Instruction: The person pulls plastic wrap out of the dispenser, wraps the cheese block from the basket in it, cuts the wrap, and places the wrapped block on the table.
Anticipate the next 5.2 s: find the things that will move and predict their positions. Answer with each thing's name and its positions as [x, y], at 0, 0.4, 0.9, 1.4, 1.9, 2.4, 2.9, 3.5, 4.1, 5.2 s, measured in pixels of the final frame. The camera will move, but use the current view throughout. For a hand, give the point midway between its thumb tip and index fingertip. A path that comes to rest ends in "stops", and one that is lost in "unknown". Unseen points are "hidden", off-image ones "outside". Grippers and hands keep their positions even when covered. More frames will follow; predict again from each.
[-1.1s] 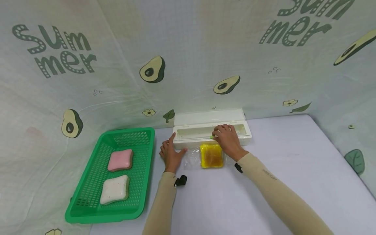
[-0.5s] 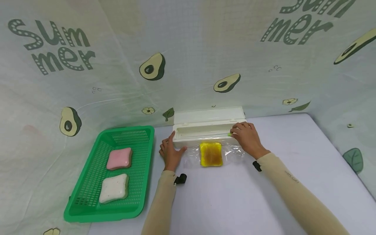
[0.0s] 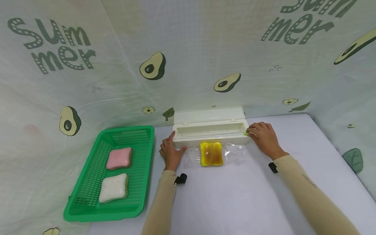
yellow cheese block: [211, 154] [211, 154] [211, 154] [211, 154] [211, 154] [211, 154] [213, 157] [213, 157] [217, 161] [216, 166]
clear plastic wrap sheet: [213, 154] [213, 154] [212, 153] [212, 152] [211, 153] [211, 154] [212, 156] [212, 156] [212, 163] [216, 165]
left hand: [181, 140] [180, 140] [185, 142] [185, 144] [184, 145] [185, 144] [188, 146] [188, 148] [187, 155] [215, 162]
right hand: [250, 134] [251, 134] [235, 140] [236, 140] [236, 141] [233, 146] [236, 152] [232, 151] [234, 152] [224, 164]

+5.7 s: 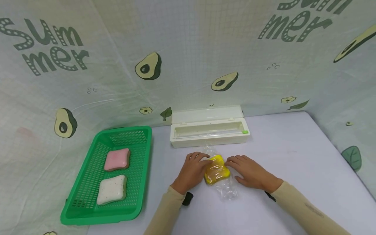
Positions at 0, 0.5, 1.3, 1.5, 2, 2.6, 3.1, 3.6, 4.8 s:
clear plastic wrap sheet: [218, 173] [214, 169] [214, 166] [214, 166] [214, 165] [215, 166] [215, 169] [216, 171] [215, 173]
left hand: [211, 168] [217, 188] [215, 177] [212, 174] [211, 172] [215, 177] [215, 181] [212, 169] [212, 169]
right hand: [232, 174] [230, 179] [225, 171] [224, 171] [222, 171] [221, 177] [221, 181] [222, 174] [222, 166]

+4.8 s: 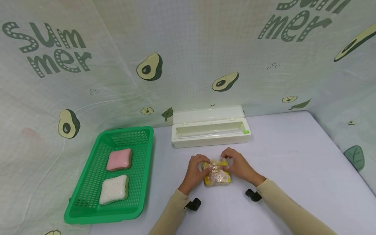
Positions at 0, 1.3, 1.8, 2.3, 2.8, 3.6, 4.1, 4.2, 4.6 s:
yellow cheese block: [216, 174] [216, 175] [215, 175] [215, 174] [220, 177] [220, 177] [244, 165] [251, 161] [266, 156]
clear plastic wrap sheet: [216, 172] [216, 175] [215, 175] [215, 174] [220, 177] [220, 177] [244, 165] [251, 161] [266, 156]
left hand: [213, 169] [216, 180] [215, 182] [214, 179] [212, 177] [212, 179] [237, 168] [245, 165] [260, 159]
right hand: [223, 166] [225, 183] [223, 182] [225, 176] [219, 164] [229, 180] [254, 166] [261, 163] [275, 156]

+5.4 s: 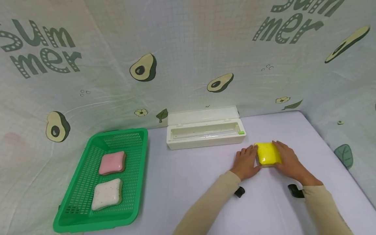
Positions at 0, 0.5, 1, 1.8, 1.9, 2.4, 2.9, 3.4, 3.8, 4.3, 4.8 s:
left hand: [262, 157] [230, 152] [187, 142] [183, 140] [182, 140] [182, 139] [181, 136] [180, 137] [181, 136] stops
right hand: [278, 154] [251, 148] [231, 141] [229, 137] [229, 137] [225, 136] [225, 135] [225, 137] [224, 137] [224, 136] [210, 136]

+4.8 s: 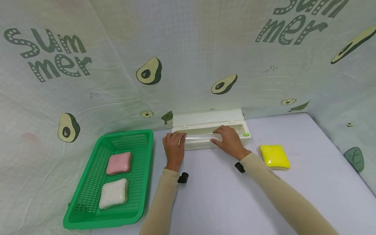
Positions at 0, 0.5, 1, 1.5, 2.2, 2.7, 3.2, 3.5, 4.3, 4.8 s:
left hand: [187, 135] [185, 136] [184, 135] [184, 135] [180, 135] [180, 135] [179, 135] [177, 135] [173, 131] [174, 130]
right hand: [214, 137] [224, 132] [239, 131] [225, 134] [233, 129] [235, 133] [239, 131] [240, 130] [243, 125] [243, 127]

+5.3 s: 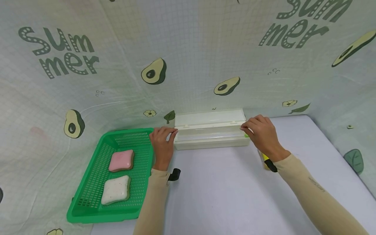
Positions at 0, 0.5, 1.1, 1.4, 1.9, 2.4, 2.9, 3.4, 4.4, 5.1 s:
clear plastic wrap sheet: [210, 133] [210, 133] [210, 132] [210, 132] [210, 130] [211, 129] [211, 127] [211, 125] [211, 121] [211, 116]
left hand: [177, 130] [176, 131] [174, 129] [173, 128] [171, 125] [170, 122] [168, 119] [166, 112] [162, 103] [158, 94]
right hand: [245, 130] [247, 129] [250, 127] [251, 125] [254, 122] [257, 119] [259, 114] [261, 107] [265, 96] [267, 86]

